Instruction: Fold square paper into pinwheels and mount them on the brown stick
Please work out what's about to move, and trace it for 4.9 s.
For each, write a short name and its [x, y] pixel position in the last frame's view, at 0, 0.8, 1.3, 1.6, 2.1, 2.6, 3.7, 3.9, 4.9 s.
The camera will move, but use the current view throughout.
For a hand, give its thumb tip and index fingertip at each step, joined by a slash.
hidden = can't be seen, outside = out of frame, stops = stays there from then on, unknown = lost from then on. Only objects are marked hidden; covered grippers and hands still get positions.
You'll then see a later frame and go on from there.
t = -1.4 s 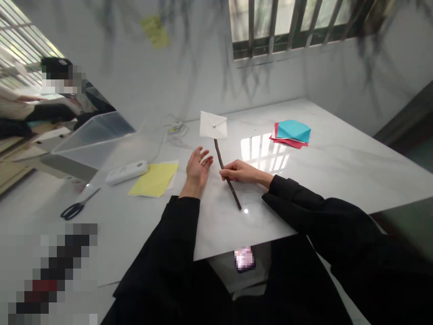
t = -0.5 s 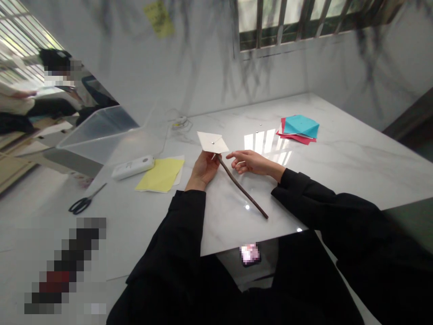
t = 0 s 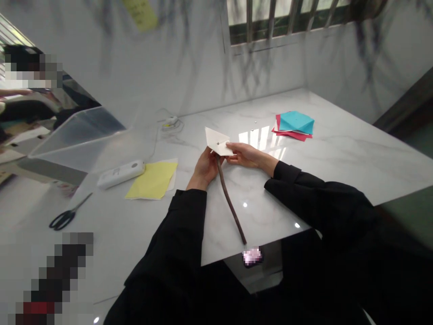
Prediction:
brown wooden stick: [229, 202] [234, 194] [233, 198] stops
folded white square paper: [219, 143] [226, 141] [225, 144] [225, 144] [225, 145] [224, 146] [225, 150] stops
small metal pin: [219, 144] [226, 141] [226, 144] [225, 145] [225, 146] [224, 146] [228, 149] stops
left hand: [214, 140]/[219, 137] [220, 153]/[216, 148] [220, 141]/[222, 143] [228, 150]/[224, 146] [227, 152]/[223, 145] [225, 153]/[222, 146] [229, 150]/[227, 148] stops
right hand: [225, 145]/[222, 146] [230, 145]/[230, 146] [229, 145]/[231, 147] [228, 146]/[231, 150] [229, 147]/[232, 144] [233, 142]/[238, 131] [228, 153]/[229, 151] stops

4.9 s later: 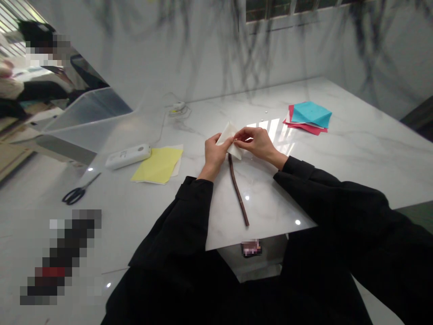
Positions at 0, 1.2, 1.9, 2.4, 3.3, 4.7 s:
folded white square paper: [230, 140] [227, 134] [227, 131] [230, 135] [233, 138] [240, 149]
small metal pin: [234, 139] [258, 128] hidden hidden hidden hidden
left hand: [234, 138]/[232, 138] [227, 134]/[224, 134] [235, 141]/[229, 134] [218, 129]/[219, 135] [220, 131]/[216, 135] [227, 150]/[224, 140]
right hand: [233, 142]/[235, 140] [262, 129]/[256, 129] [236, 134]/[237, 122] [244, 129]/[242, 122] [246, 131]/[242, 126] [252, 130]/[249, 139]

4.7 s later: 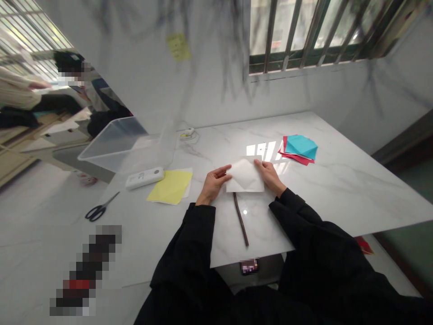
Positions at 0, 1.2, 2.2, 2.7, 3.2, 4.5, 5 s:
folded white square paper: [244, 176] hidden [304, 146] stops
left hand: [233, 176]/[231, 166] [229, 172]/[227, 162] [224, 169]/[224, 164] [224, 170]/[223, 164] [224, 169]/[223, 164] [193, 186]/[186, 179] [180, 188]/[180, 184]

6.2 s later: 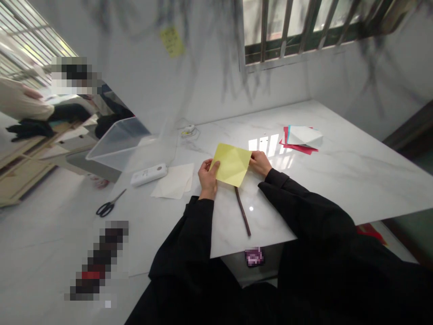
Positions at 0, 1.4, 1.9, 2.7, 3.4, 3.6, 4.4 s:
yellow square paper: [231, 165] [233, 153] [235, 155] [234, 157] [234, 163] [235, 165] [239, 167]
left hand: [221, 163]/[214, 163] [218, 153]/[223, 153] [226, 157]/[225, 154] [230, 160]/[228, 156] [234, 164]/[232, 158] [236, 166]/[233, 160] [242, 171]/[238, 163]
right hand: [246, 158]/[248, 164] [245, 156]/[245, 155] [244, 158]/[243, 157] [252, 143]/[247, 159] [241, 161]/[243, 168] [240, 163]/[241, 168] [239, 169]/[240, 169]

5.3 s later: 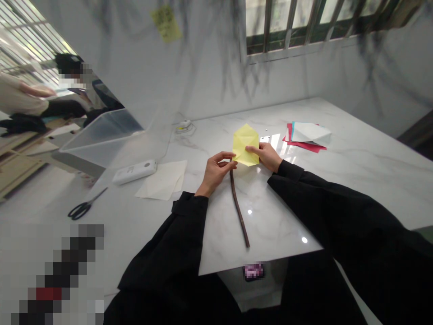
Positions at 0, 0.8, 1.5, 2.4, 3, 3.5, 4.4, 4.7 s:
yellow square paper: [246, 146] [244, 148] [240, 154] [224, 148] [236, 155] [238, 151] stops
left hand: [238, 162]/[235, 157] [238, 160]/[228, 144] [242, 163]/[239, 157] [228, 153]/[227, 153] [239, 161]/[238, 160] [239, 160]/[238, 159] [237, 154]/[236, 152] [233, 154]/[233, 153]
right hand: [244, 148]/[244, 149] [242, 154]/[241, 152] [239, 161]/[240, 161] [238, 158]/[241, 166] [238, 161]/[237, 160] [238, 159]/[239, 157] [241, 148]/[241, 151] [256, 133]/[247, 148]

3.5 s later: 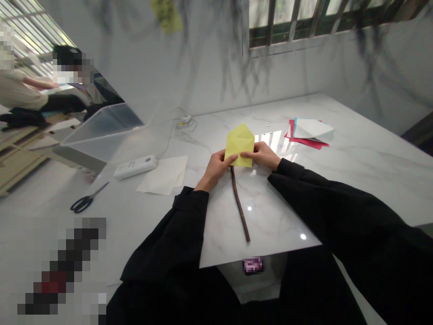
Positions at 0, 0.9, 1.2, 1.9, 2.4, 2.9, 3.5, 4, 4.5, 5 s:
left hand: [240, 156]/[239, 155] [238, 150]/[237, 148] [234, 150]/[233, 148] [235, 151]/[235, 150] [235, 151]/[236, 151] [235, 151]/[236, 152] [234, 148]/[236, 154] [236, 151]/[236, 154] [234, 148]/[234, 152] [238, 151]/[236, 154]
right hand: [239, 154]/[240, 153] [243, 143]/[242, 147] [257, 128]/[248, 144] [243, 145]/[242, 151] [240, 146]/[247, 156] [239, 148]/[240, 152] [242, 143]/[245, 156] [242, 142]/[243, 150] [239, 150]/[244, 136] [250, 137]/[247, 140]

